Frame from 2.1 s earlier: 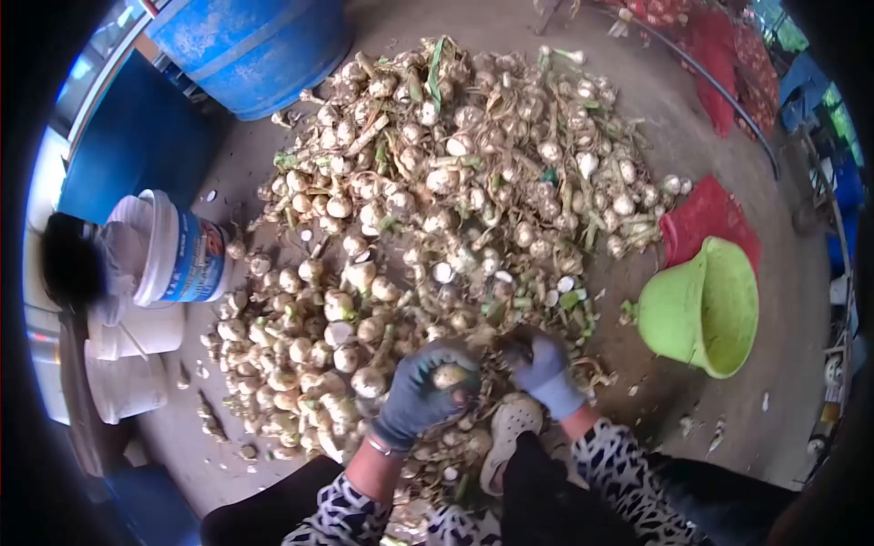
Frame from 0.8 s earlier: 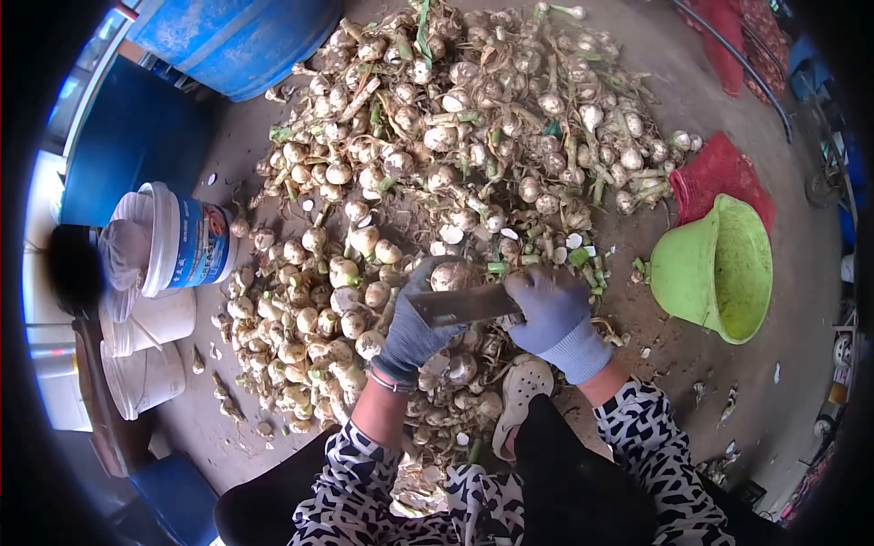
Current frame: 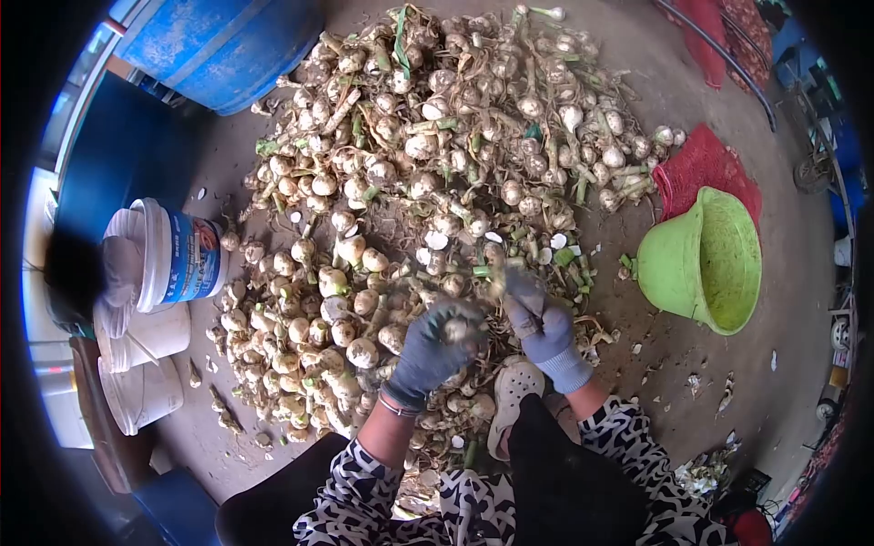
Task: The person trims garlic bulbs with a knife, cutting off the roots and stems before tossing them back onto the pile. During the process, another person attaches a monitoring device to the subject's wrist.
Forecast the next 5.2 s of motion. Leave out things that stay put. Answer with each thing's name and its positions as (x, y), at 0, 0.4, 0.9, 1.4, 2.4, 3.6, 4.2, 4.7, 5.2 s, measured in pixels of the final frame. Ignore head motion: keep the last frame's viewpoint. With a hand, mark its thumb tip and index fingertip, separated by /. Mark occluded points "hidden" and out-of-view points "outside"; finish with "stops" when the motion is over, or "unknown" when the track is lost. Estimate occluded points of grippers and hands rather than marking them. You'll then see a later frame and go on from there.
broad-bladed knife: (498, 270) (516, 276) (514, 260) (518, 276) hidden (473, 294) (521, 285) (503, 244) (482, 230)
garlic bulb: (460, 329) (421, 371) (421, 371) hidden hidden hidden hidden hidden hidden
garlic bulb: hidden (446, 223) (457, 238) (481, 296) (495, 342) (461, 263) (478, 321) hidden hidden
garlic bulb: hidden hidden hidden hidden (483, 223) (483, 223) (483, 223) (483, 223) (437, 271)
left hand: (484, 346)/(477, 317) (436, 274)/(420, 261) (464, 255)/(459, 234) (494, 321)/(483, 273) (502, 362)/(490, 314) (484, 303)/(465, 250) (489, 334)/(483, 296) (411, 319)/(405, 313) (461, 294)/(437, 246)
right hand: (501, 307)/(502, 303) (520, 307)/(522, 315) (519, 277)/(523, 278) (521, 288)/(517, 280) (526, 304)/(528, 299) (515, 303)/(505, 271) (510, 315)/(506, 306) (502, 250)/(511, 255) (474, 269)/(469, 270)

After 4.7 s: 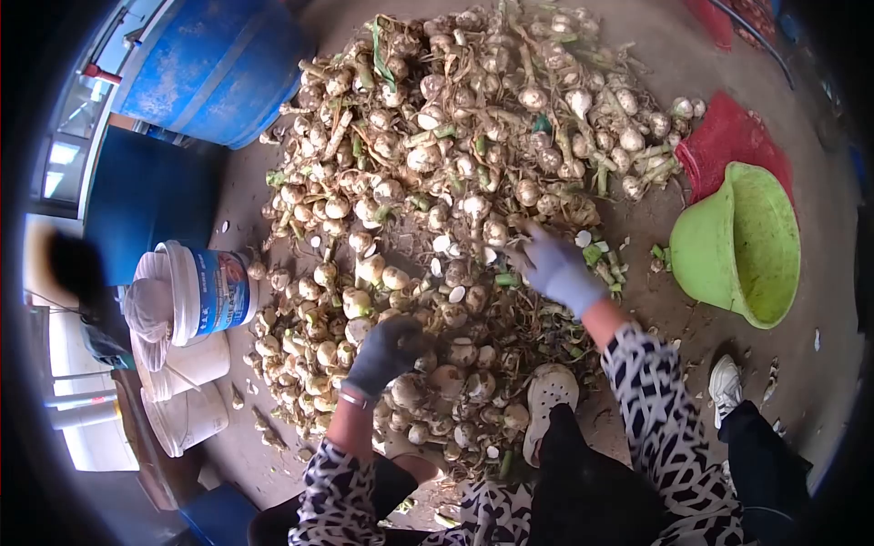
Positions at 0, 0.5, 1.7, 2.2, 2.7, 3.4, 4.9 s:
broad-bladed knife: (519, 253) (492, 246) (507, 284) (518, 308) (533, 281) (505, 304) (558, 278)
garlic bulb: (496, 232) (447, 291) (437, 350) (435, 375) hidden hidden hidden
garlic bulb: hidden hidden hidden hidden hidden (484, 279) (471, 359)
left hand: (427, 340)/(422, 334) (469, 317)/(444, 265) (439, 360)/(447, 329) (410, 373)/(443, 346) (486, 212)/(468, 191) (504, 323)/(479, 261) (454, 369)/(451, 352)
right hand: (517, 259)/(528, 262) (479, 289)/(476, 290) (506, 316)/(506, 306) (518, 322)/(527, 323) (712, 412)/(729, 408) (545, 317)/(537, 290) (759, 448)/(766, 447)

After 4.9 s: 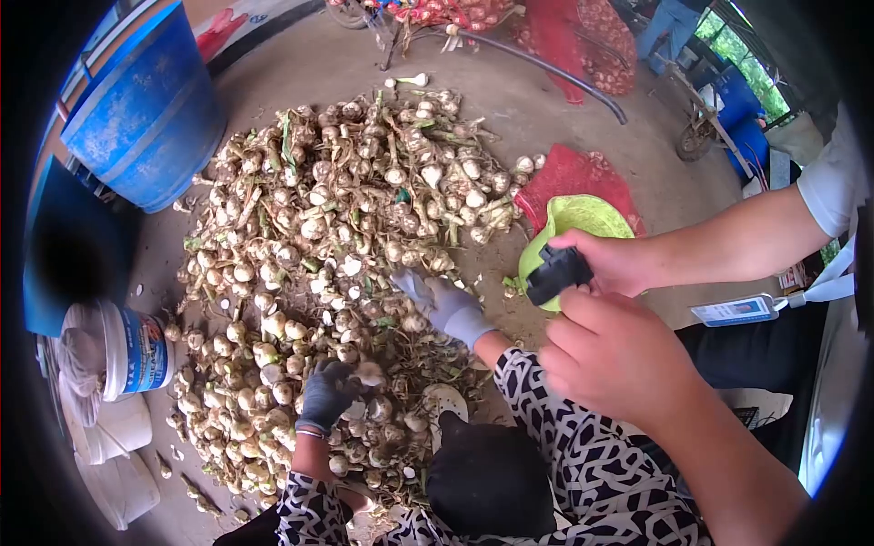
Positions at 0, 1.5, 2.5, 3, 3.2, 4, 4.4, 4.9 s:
broad-bladed knife: (410, 287) hidden (429, 298) stops
left hand: (355, 384)/(350, 371) (373, 390)/(371, 376) (380, 394)/(377, 382) (384, 393)/(381, 382) (383, 394)/(380, 381) (401, 409)/(401, 399) (380, 398)/(385, 382) (388, 396)/(388, 382)
right hand: (577, 344)/(580, 341) (391, 261)/(374, 275) (303, 241)/(323, 235) (330, 322)/(369, 306) (336, 347)/(372, 308) (347, 230)/(349, 216) (262, 239)/(261, 239) (462, 346)/(407, 380)

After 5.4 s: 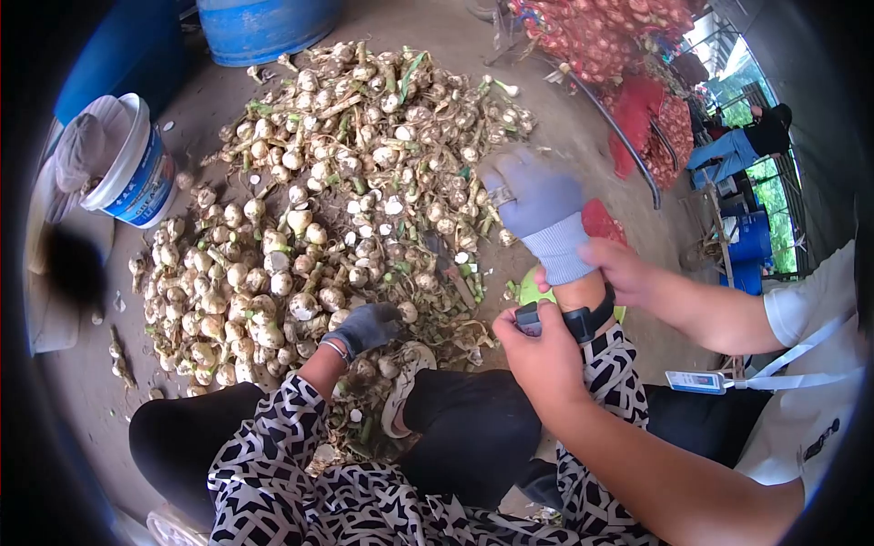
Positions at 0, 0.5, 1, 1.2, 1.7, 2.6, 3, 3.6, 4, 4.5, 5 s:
left hand: (395, 328)/(398, 315) (391, 329)/(396, 316) (390, 334)/(396, 324) (392, 335)/(395, 324) (389, 332)/(391, 324) (387, 333)/(386, 322) (385, 333)/(384, 324) (383, 329)/(383, 325) (385, 331)/(388, 326) (392, 309)/(396, 302) (425, 280)/(415, 263)
right hand: (557, 304)/(537, 302) (554, 323)/(545, 310) (569, 336)/(565, 325) (574, 346)/(568, 333) (540, 343)/(534, 332) (588, 319)/(567, 313) (580, 208)/(550, 207) (556, 244)/(549, 226) (645, 301)/(593, 261) (471, 296)/(473, 286) (458, 290)/(463, 275)

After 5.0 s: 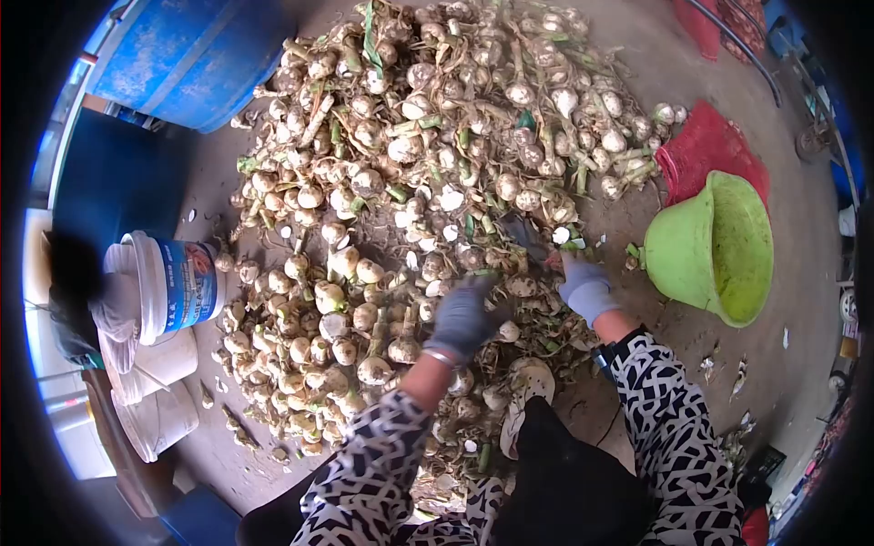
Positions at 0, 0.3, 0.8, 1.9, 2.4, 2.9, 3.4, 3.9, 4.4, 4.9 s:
broad-bladed knife: (533, 246) (536, 242) (551, 263) (476, 270) (572, 211) (543, 291) (554, 328) (562, 284) (504, 283) (481, 382)
garlic bulb: hidden hidden hidden (411, 317) (447, 340) (482, 341) (482, 345) (482, 352) (471, 363) (454, 359)
left hand: (510, 303)/(493, 279) (533, 286)/(517, 264) (434, 351)/(430, 337) (410, 320)/(416, 286) (447, 342)/(454, 314) (496, 335)/(484, 315) (487, 346)/(489, 328) (496, 355)/(473, 323) (502, 394)/(467, 324) (487, 394)/(451, 335)
right hand: (564, 284)/(567, 260) (566, 281)/(567, 255) (567, 290)/(565, 275) (503, 302)/(517, 269) (584, 255)/(594, 254) (567, 324)/(588, 319) (566, 336)/(575, 331) (566, 330)/(566, 324) (513, 330)/(508, 319) (519, 382)/(515, 358)

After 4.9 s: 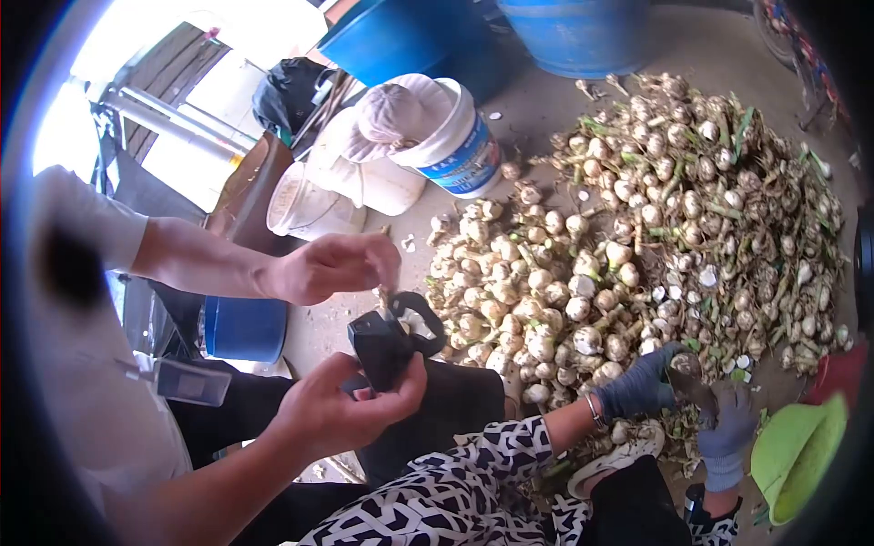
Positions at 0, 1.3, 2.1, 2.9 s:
broad-bladed knife: (694, 389) (714, 365) (700, 363) (697, 379)
garlic bulb: (684, 366) (654, 358) hidden hidden
left hand: (683, 403)/(693, 351) (651, 384)/(659, 341) (581, 333)/(582, 359) (569, 441)/(562, 431)
right hand: (710, 406)/(720, 388) (714, 386)/(720, 388) (697, 386)/(706, 377) (695, 399)/(703, 389)

